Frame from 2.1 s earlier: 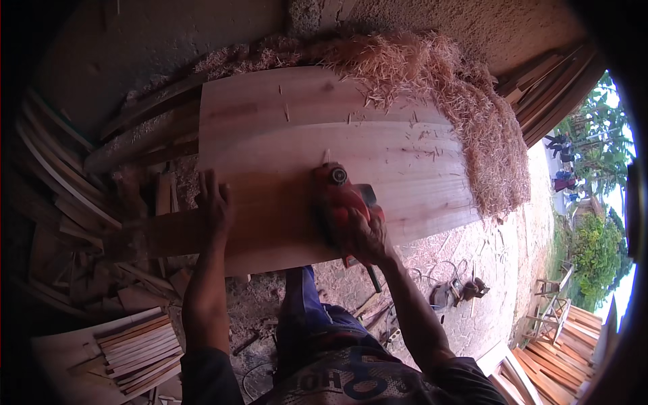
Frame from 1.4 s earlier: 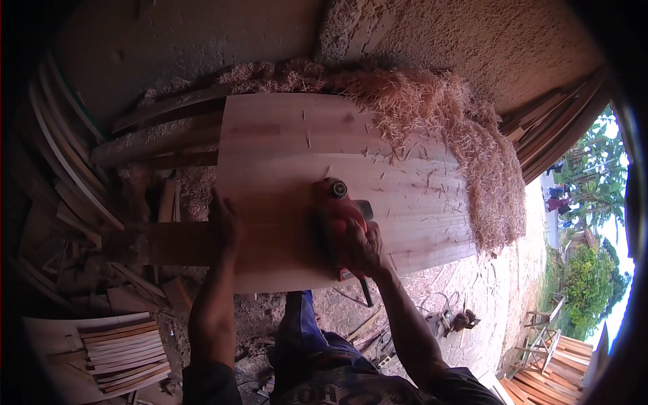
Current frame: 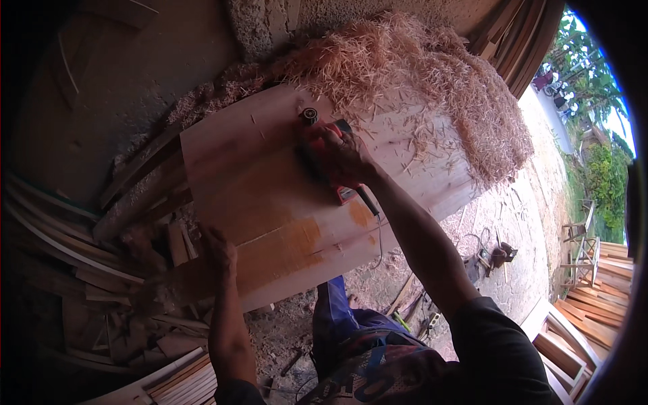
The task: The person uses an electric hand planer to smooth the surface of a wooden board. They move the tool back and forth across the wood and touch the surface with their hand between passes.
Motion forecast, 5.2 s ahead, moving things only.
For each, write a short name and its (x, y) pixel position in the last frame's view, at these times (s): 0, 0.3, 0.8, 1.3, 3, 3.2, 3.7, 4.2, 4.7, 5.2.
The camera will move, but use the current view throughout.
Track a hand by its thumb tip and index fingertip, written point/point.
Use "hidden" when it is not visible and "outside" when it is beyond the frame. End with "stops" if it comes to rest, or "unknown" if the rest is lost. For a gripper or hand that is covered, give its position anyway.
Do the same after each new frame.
red electric hand planer: (327, 150) (391, 258) (352, 156) (347, 200) (303, 164) (303, 151) (320, 245) (306, 232) (263, 170) (340, 272)
left hand: (215, 230)/(200, 221) (211, 228)/(196, 222) (217, 226)/(202, 217) (210, 236)/(196, 227) (221, 228)/(204, 222) (223, 226)/(206, 219) (222, 229)/(204, 223) (220, 226)/(201, 221) (230, 221)/(211, 215) (220, 227)/(201, 222)
right hand: (324, 152)/(321, 139) (398, 270)/(394, 264) (340, 156)/(338, 138) (346, 207)/(348, 207) (304, 173)/(304, 168) (296, 150)/(297, 149) (323, 261)/(323, 245) (320, 252)/(307, 230) (258, 166)/(271, 171) (348, 284)/(347, 277)

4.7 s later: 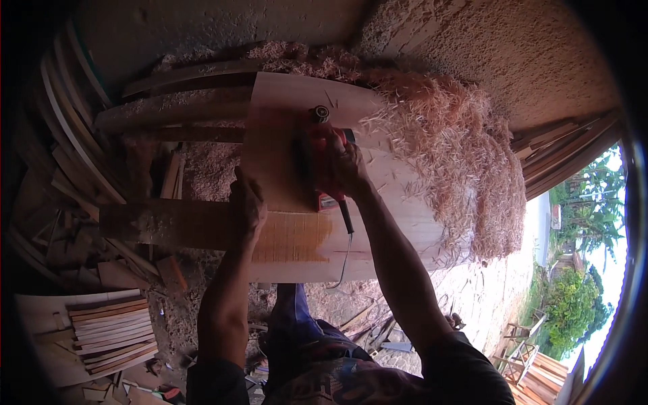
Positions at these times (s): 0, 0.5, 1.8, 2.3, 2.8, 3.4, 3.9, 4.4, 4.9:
red electric hand planer: (327, 154) (352, 276) (369, 163) (389, 240) (409, 218) (416, 171) (408, 276) (406, 182) (395, 223)
left hand: (255, 183)/(239, 167) (243, 184)/(226, 170) (236, 189)/(224, 171) (236, 186)/(222, 169) (221, 194)/(219, 179) (227, 186)/(219, 170) (216, 186)/(208, 172) (229, 189)/(220, 174) (223, 193)/(216, 175)
right hand: (329, 148)/(330, 158) (358, 289)/(353, 283) (378, 156)/(370, 153) (395, 248)/(385, 246) (417, 218)/(407, 217) (419, 175)/(417, 163) (411, 285)/(403, 279) (403, 175)/(399, 170) (399, 228)/(389, 225)

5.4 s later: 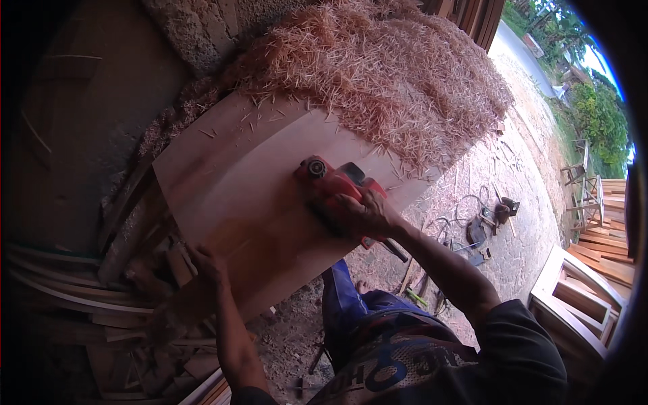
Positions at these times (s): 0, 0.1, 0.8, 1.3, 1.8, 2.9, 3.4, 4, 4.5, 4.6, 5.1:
red electric hand planer: (339, 194) (369, 236) (308, 176) (296, 186) (328, 236) (423, 284) (440, 267) (407, 244) (383, 206) (357, 169) (387, 225)
left hand: (207, 250)/(193, 244) (207, 246)/(193, 242) (210, 246)/(193, 240) (207, 246)/(189, 241) (209, 245)/(193, 241) (298, 241)/(293, 221) (298, 60)/(291, 58) (266, 190)/(247, 177) (269, 191)/(251, 178) (272, 192)/(256, 177) (265, 190)/(246, 178)
right hand: (340, 207)/(337, 200) (374, 250)/(371, 241) (310, 182)/(296, 166) (295, 199)/(293, 183) (334, 256)/(331, 240) (432, 297)/(427, 294) (449, 281)/(445, 286) (418, 267)/(414, 259) (393, 214)/(389, 215) (361, 169)/(359, 169) (400, 236)/(396, 231)

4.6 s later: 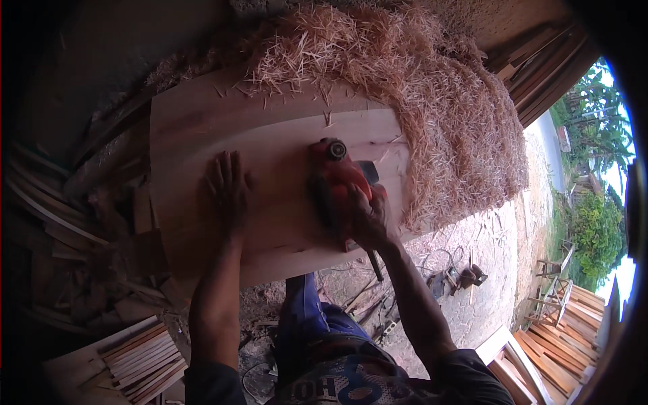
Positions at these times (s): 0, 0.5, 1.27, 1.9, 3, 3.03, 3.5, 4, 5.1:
red electric hand planer: (344, 189) (352, 254) (332, 190) (311, 121) (350, 182) (356, 199) (350, 157) (385, 230) (379, 253)
left hand: (249, 176)/(238, 155) (242, 172)/(228, 152) (247, 170)/(234, 152) (249, 169)/(239, 153) (244, 168)/(236, 150) stops
right hand: (348, 191)/(347, 189) (360, 271)/(358, 263) (337, 204)/(339, 183) (312, 96)/(300, 105) (360, 196)/(355, 173) (365, 215)/(363, 200) (359, 143)/(346, 147) (394, 239)/(388, 234) (384, 272)/(379, 262)

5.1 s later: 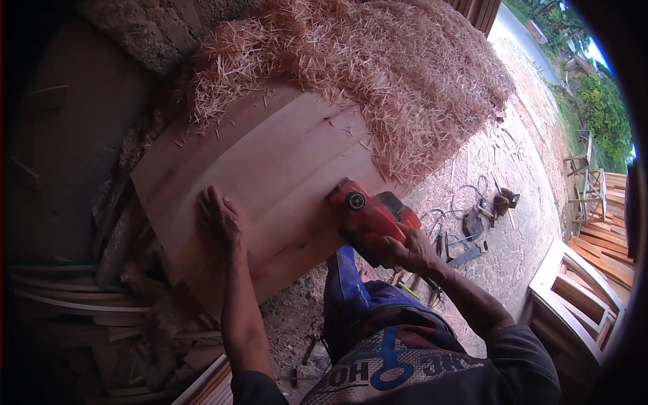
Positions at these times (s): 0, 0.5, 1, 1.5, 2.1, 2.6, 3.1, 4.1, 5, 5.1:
red electric hand planer: (374, 223) (284, 122) (345, 219) (285, 169) (273, 179) (369, 227) (440, 273) (370, 303) (239, 267) (208, 233)
left hand: (224, 199)/(212, 189) (229, 198)/(216, 186) (226, 200)/(212, 189) (212, 223)/(196, 212) (207, 229)/(191, 219) (209, 228)/(193, 215) (355, 115)/(352, 100) (205, 271)/(189, 262) (201, 257)/(193, 249) (202, 258)/(194, 247)
right hand: (384, 241)/(380, 232) (273, 114)/(264, 106) (353, 234)/(354, 224) (283, 169)/(279, 153) (270, 170)/(281, 177) (387, 242)/(381, 237) (450, 287)/(444, 286) (374, 333)/(373, 307) (241, 277)/(253, 271) (203, 234)/(220, 234)

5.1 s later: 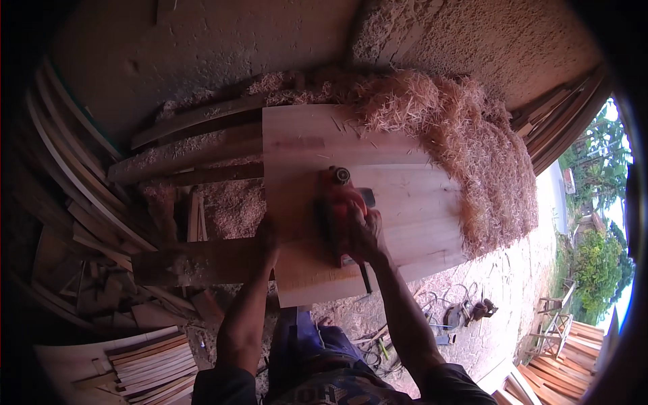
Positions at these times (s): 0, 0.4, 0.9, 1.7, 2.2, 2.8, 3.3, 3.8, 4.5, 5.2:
red electric hand planer: (345, 213) (344, 257) (320, 189) (315, 251) (270, 195) (336, 259) (346, 252) (349, 186) (369, 216) (357, 264)
left hand: (269, 227)/(266, 213) (265, 217)/(262, 207) (268, 215)/(274, 214) (220, 251)/(204, 235) (222, 254)/(208, 237) (217, 254)/(198, 236) (251, 207)/(240, 199) (273, 210)/(262, 198) (273, 206)/(261, 199) (270, 205)/(258, 196)
right hand: (349, 212)/(348, 220) (344, 264)/(339, 258) (320, 186)/(319, 192) (321, 259)/(324, 263) (266, 192)/(275, 182) (337, 263)/(332, 258) (347, 263)/(347, 253) (342, 185)/(343, 175) (369, 210)/(365, 208) (359, 275)/(358, 271)

